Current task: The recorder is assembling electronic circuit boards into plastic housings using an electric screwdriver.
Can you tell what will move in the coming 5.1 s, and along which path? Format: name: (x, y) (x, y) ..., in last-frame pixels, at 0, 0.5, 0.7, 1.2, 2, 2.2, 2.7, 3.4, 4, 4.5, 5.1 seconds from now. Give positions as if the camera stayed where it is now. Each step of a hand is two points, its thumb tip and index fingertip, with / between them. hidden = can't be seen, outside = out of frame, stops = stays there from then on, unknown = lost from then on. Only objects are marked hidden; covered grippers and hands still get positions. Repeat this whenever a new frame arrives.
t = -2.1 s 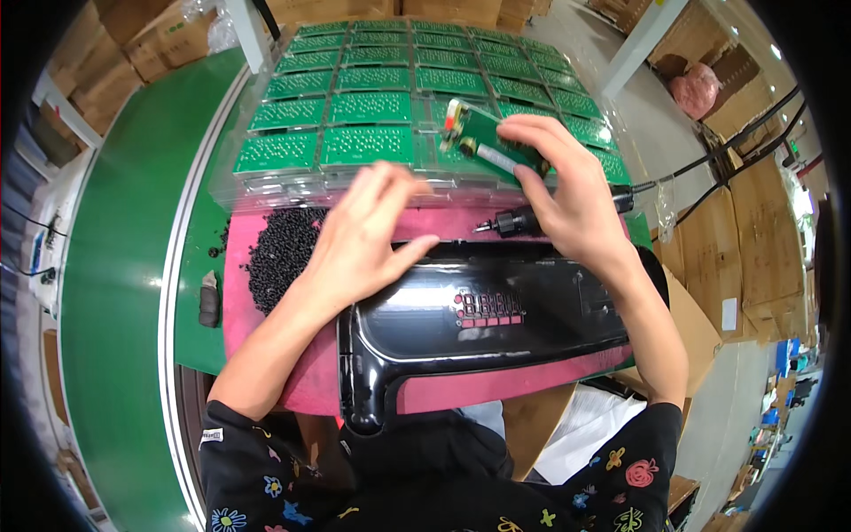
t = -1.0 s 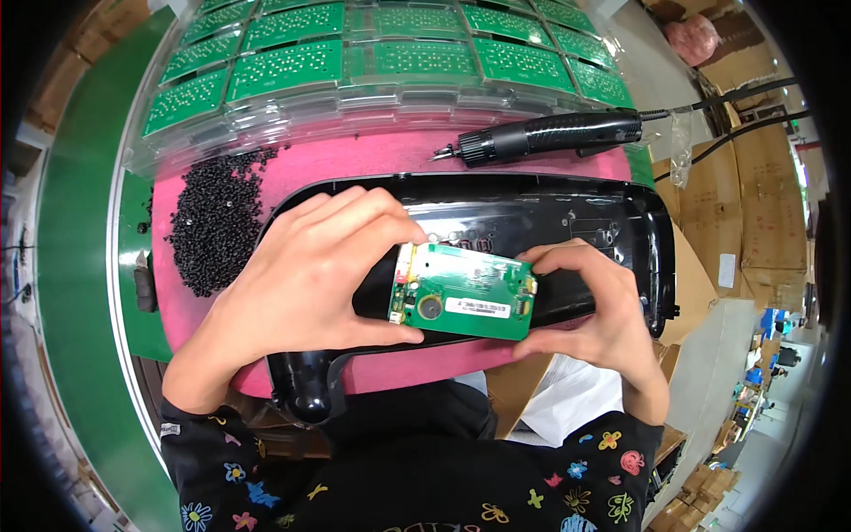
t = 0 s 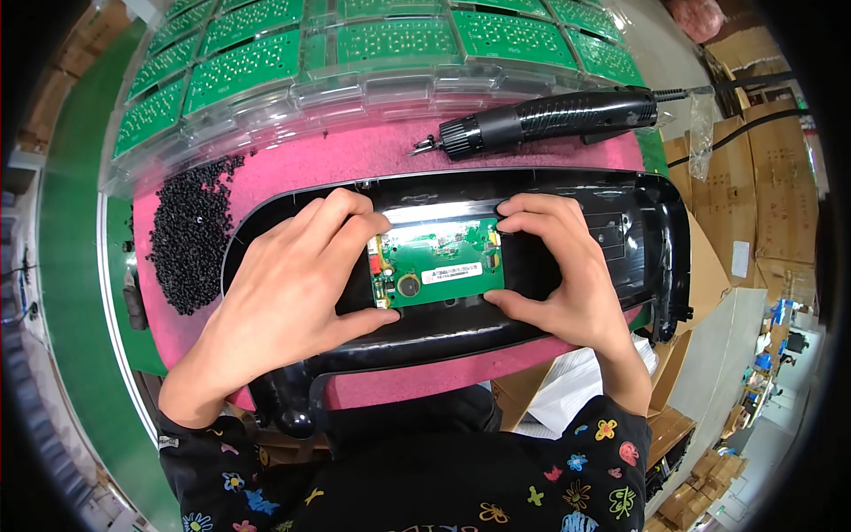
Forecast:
green circuit board: (439, 262) (433, 263) (431, 264) (416, 267) (409, 284) stops
black electric screwdriver: (545, 120) (545, 120) (545, 120) (545, 120) (519, 39) (555, 68) (592, 208) (582, 281) (561, 337) (560, 334) (632, 270)
left hand: (375, 310)/(379, 230) (372, 311)/(379, 228) (377, 311)/(386, 230) (381, 305)/(381, 226) (235, 191)/(233, 173) (239, 174)/(240, 160) (362, 251)/(358, 235) (376, 252)/(363, 206) (382, 281)/(374, 249) (383, 291)/(375, 258) (324, 274)/(331, 258)
right hand: (504, 293)/(508, 228) (502, 290)/(506, 228) (508, 291)/(511, 228) (510, 291)/(519, 202) (515, 34)/(531, 5) (572, 21)/outside (753, 200)/(715, 124) (738, 376)/(751, 250) (682, 456)/(731, 326) (690, 447)/(732, 333) (732, 345)/(733, 233)

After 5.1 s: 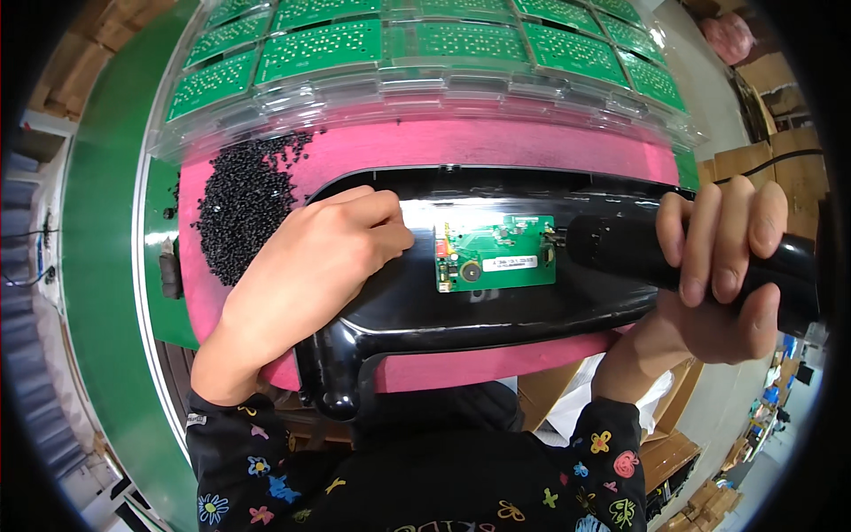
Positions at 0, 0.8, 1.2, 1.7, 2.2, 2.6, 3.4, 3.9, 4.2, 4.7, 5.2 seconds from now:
black electric screwdriver: (685, 255) (700, 234) (691, 212) (660, 276) (637, 228) (629, 230) (616, 231) (569, 258) (605, 195) (626, 307) (647, 339)
left hand: (383, 257)/(392, 241) (426, 282)/(436, 266) (428, 274)/(426, 265) (470, 293)/(462, 266) (446, 271)/(441, 249) (414, 239)/(428, 227) (434, 215)/(398, 227) (409, 225)/(416, 207) (435, 237)/(427, 219) (451, 277)/(435, 256) (442, 267)/(437, 244)
right hand: (759, 325)/(758, 234) (707, 247)/(693, 175) (642, 200)/(650, 163) (779, 279)/(765, 236) (751, 234)/(708, 136) (754, 263)/(717, 127) (655, 298)/(670, 126) (523, 281)/(607, 164) (476, 214)/(538, 142) (715, 344)/(753, 268) (668, 378)/(728, 299)

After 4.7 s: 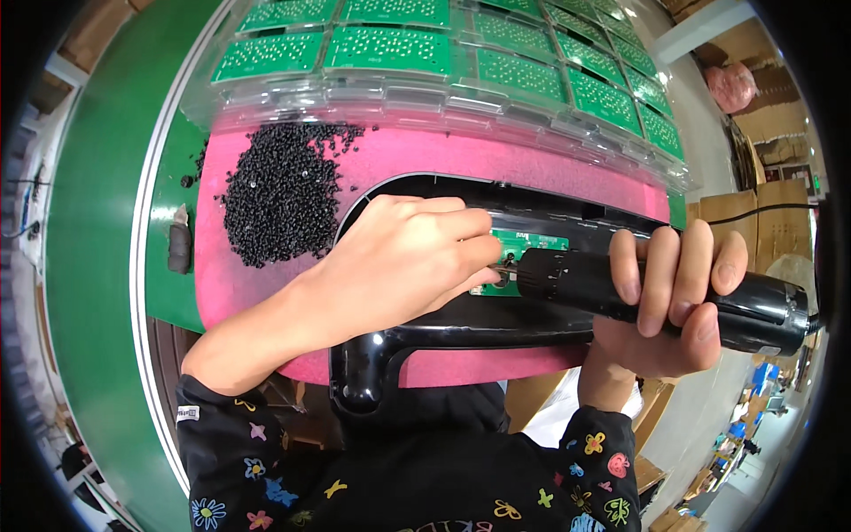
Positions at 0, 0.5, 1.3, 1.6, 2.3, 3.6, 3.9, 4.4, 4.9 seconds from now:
green circuit board: (512, 259) (512, 259) (512, 259) (512, 259) (512, 259) (512, 259) (512, 259) (512, 259) (514, 303)
black plastic housing: (512, 290) (512, 290) (512, 290) (512, 290) (512, 290) (512, 290) (512, 290) (512, 290) (508, 311)
black electric screwdriver: (658, 293) (664, 311) (652, 325) (642, 307) (666, 319) (709, 306) (699, 300) (699, 307) (656, 208)
left hand: (483, 281)/(473, 260) (473, 272)/(474, 250) (484, 270)/(469, 253) (484, 259)/(463, 249) (490, 291)/(486, 270) (470, 280)/(488, 261) (470, 276)/(485, 261) (441, 180)/(473, 161) (434, 248)/(417, 228)
right hand: (706, 327)/(731, 280) (678, 347)/(714, 297) (582, 362)/(647, 315) (536, 347)/(592, 291) (698, 362)/(733, 310) (767, 340)/(755, 232) (754, 330)/(731, 224) (712, 399)/(729, 280) (741, 213)/(725, 191)

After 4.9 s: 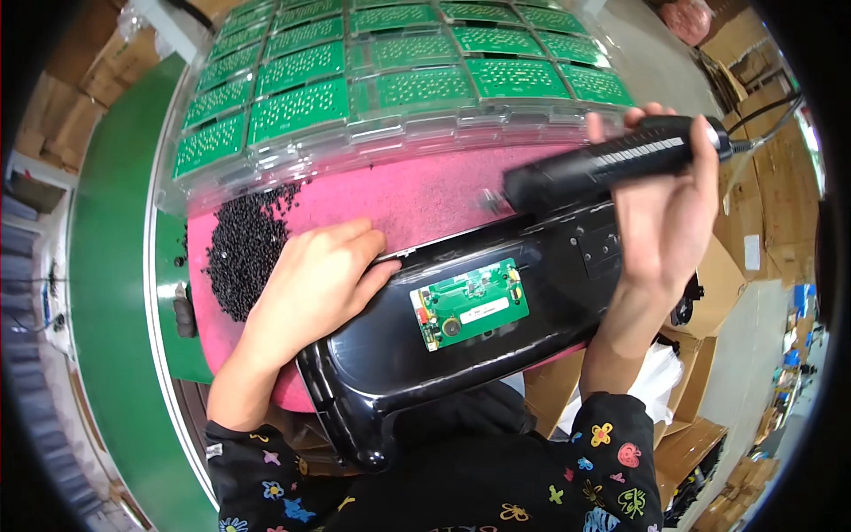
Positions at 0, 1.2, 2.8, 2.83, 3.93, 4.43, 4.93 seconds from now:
green circuit board: (469, 305) hidden (110, 397) stops
black plastic housing: (476, 313) hidden (106, 391) stops
black electric screwdriver: (612, 162) (566, 144) stops
black plastic housing: hidden hidden (525, 275) (524, 274) (484, 250) (469, 272) (469, 272)
green circuit board: (516, 78) (516, 78) (516, 78) (516, 78) (514, 77) (450, 204) (421, 217)
left hand: (388, 270)/(367, 256) (94, 382)/(88, 369) (383, 249)/(380, 215) (392, 240)/(388, 210) (364, 200)/(354, 189) (378, 252)/(366, 167) (384, 291)/(385, 202)
right hand: (699, 130)/(672, 113) (600, 324)/(600, 323) (364, 431)/(397, 418) (365, 433)/(398, 419) (518, 62)/(512, 44) (487, 204)/(462, 184) (443, 277)/(439, 226)

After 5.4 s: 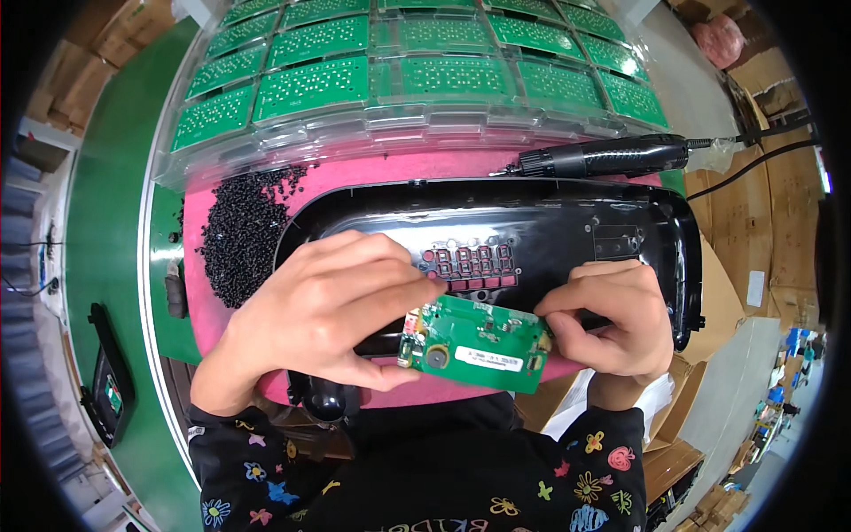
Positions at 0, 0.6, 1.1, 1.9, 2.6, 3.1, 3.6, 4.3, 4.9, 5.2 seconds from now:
black electric screwdriver: (598, 158) (598, 158) (598, 158) (598, 158) (598, 158) (598, 158) (615, 155) (564, 194) (520, 251) (495, 263)
green circuit board: (476, 343) (468, 264) (463, 263) (453, 262) (451, 265) (429, 268) (406, 265) stops
left hand: (408, 356)/(432, 286) (403, 302)/(417, 229) (397, 304)/(413, 231) (388, 305)/(405, 230) (396, 304)/(406, 230) (401, 296)/(402, 219) (272, 221)/(277, 189) (337, 253)/(337, 234) (297, 214)/(296, 213) (316, 227)/(316, 223)
right hand: (545, 321)/(547, 312) (521, 298)/(531, 230) (517, 299)/(521, 230) (508, 292)/(517, 227) (516, 305)/(516, 229) (544, 247)/(567, 177) (671, 142)/(694, 121) (677, 149)/(635, 85) (575, 274)/(550, 175) (451, 312)/(458, 208)

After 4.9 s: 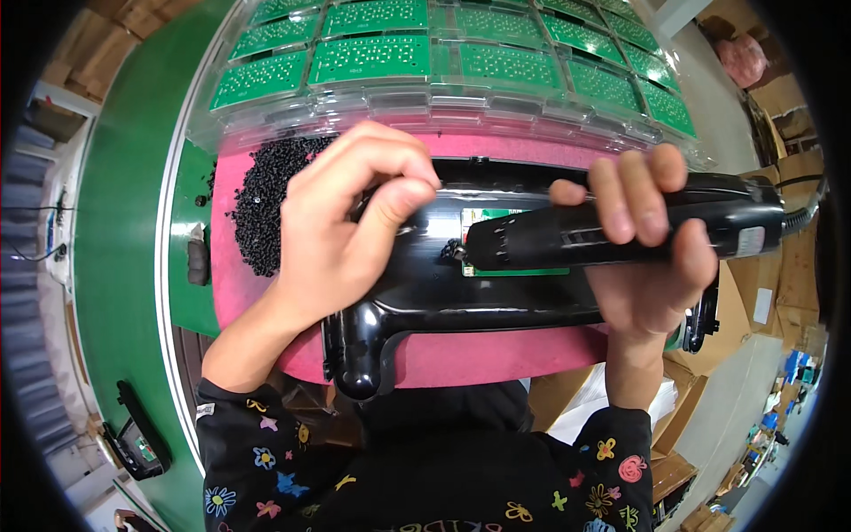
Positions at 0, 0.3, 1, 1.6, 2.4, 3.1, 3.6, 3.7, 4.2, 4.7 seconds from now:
black electric screwdriver: (618, 229) (597, 237) (624, 233) (704, 254) (697, 214) (694, 175) (669, 250) (661, 253) (652, 264) (654, 271)
left hand: (426, 178)/(423, 177) (430, 194)/(430, 190) (442, 263)/(440, 235) (464, 252)/(475, 217) (447, 272)/(481, 243) (447, 263)/(479, 239) (465, 262)/(492, 232) (474, 271)/(499, 228) (475, 291)/(497, 220) (486, 293)/(505, 244)
right hand: (694, 240)/(668, 173) (611, 266)/(607, 188) (723, 258)/(710, 192) (776, 297)/(754, 221) (716, 197)/(683, 156) (663, 151)/(647, 144) (757, 252)/(742, 216) (757, 268)/(742, 226) (753, 288)/(744, 236) (752, 302)/(746, 243)

